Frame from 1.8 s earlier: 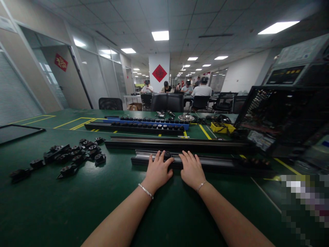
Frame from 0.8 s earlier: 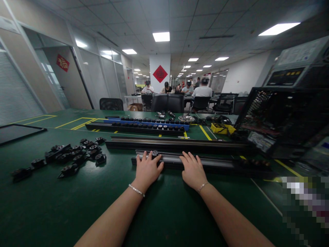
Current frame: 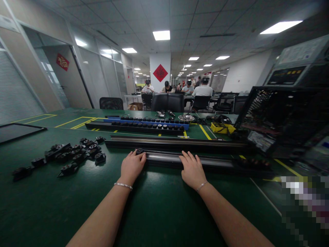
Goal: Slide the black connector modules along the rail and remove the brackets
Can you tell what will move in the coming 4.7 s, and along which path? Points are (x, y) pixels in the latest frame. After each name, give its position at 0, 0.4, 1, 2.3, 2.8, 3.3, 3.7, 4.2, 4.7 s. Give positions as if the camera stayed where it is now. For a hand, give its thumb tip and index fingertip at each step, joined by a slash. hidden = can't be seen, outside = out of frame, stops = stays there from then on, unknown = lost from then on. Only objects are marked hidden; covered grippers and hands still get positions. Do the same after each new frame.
black connector module: (140, 152) (134, 151) (119, 154) (100, 154) stops
black connector module: (246, 163) (246, 163) (246, 163) (246, 163) (238, 161) (230, 160) (222, 159) (213, 158) (209, 158)
left hand: (145, 155)/(146, 154) (139, 154)/(140, 154) (125, 153)/(124, 157) (158, 156)/(158, 147) (169, 165)/(168, 156) stops

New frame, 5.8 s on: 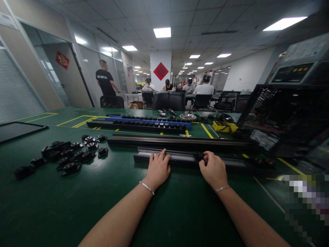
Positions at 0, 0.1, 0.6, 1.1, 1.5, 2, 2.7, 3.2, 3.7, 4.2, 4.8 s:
black connector module: (200, 156) (199, 156) (188, 156) (180, 156) (177, 155) (173, 155) (163, 154) (154, 152) (145, 151) (138, 151) (113, 156)
left hand: (169, 165)/(171, 156) (169, 165)/(171, 156) (169, 166)/(171, 156) (175, 171)/(183, 160) (176, 171)/(180, 158) (176, 169)/(179, 155) (166, 167)/(167, 154) (157, 164)/(158, 153) unknown
right hand: (203, 160)/(204, 155) (203, 160)/(203, 154) (195, 162)/(192, 158) (188, 168)/(184, 157) (186, 169)/(181, 157) (192, 167)/(188, 155) stops

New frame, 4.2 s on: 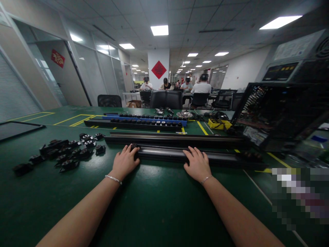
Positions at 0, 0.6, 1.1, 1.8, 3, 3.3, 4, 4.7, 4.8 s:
black connector module: (134, 147) (111, 152) (101, 149) stops
black connector module: (248, 155) (248, 155) (248, 155) (248, 155) (233, 155) (230, 153) (224, 152) (216, 153) (215, 153)
left hand: (138, 158)/(139, 148) (122, 156)/(118, 151) (111, 151)/(107, 146) unknown

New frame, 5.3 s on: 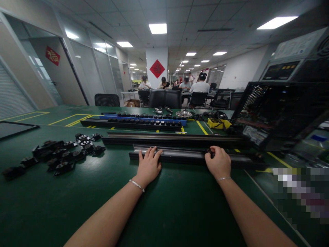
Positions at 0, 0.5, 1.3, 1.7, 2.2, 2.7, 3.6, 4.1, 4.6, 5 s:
black connector module: (211, 153) (204, 153) (188, 152) (184, 152) (176, 152) (170, 151) (167, 150) (162, 149) (154, 149) (150, 149)
right hand: (209, 153)/(209, 149) (207, 153)/(208, 150) (194, 159)/(192, 153) (189, 162)/(186, 153) (182, 164)/(180, 153) (179, 168)/(175, 150) (189, 164)/(186, 149) stops

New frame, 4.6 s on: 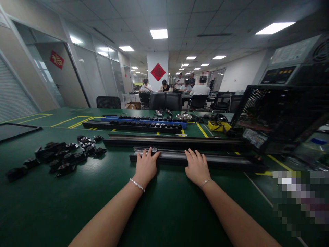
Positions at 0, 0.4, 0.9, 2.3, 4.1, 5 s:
black connector module: (154, 151) (151, 151) (141, 150) (100, 151) stops
black connector module: (258, 159) (258, 159) (258, 159) (258, 159) (246, 158) (231, 156)
left hand: (155, 164)/(159, 152) (151, 164)/(156, 152) (141, 163)/(147, 151) (106, 159)/(107, 153) (160, 165)/(162, 154) unknown
right hand: (190, 166)/(186, 151) (189, 167)/(185, 151) (189, 166)/(185, 151) (189, 167)/(185, 151) (240, 157)/(249, 154) (238, 159)/(235, 155)

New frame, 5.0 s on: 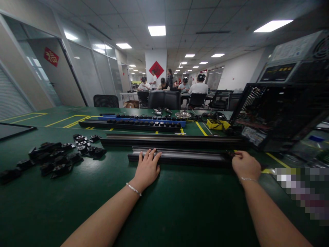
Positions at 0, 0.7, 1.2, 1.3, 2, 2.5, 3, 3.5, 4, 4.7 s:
black connector module: (230, 154) (218, 155) (212, 155) (211, 155) (203, 154) (198, 154) (191, 154) (183, 153) (177, 153) (172, 152)
right hand: (237, 157)/(234, 153) (226, 156)/(221, 154) (221, 157)/(215, 153) (220, 157)/(214, 153) (213, 157)/(206, 152) (208, 158)/(201, 151) (202, 160)/(194, 152) (196, 162)/(186, 151) (190, 165)/(181, 151) (188, 167)/(179, 151)

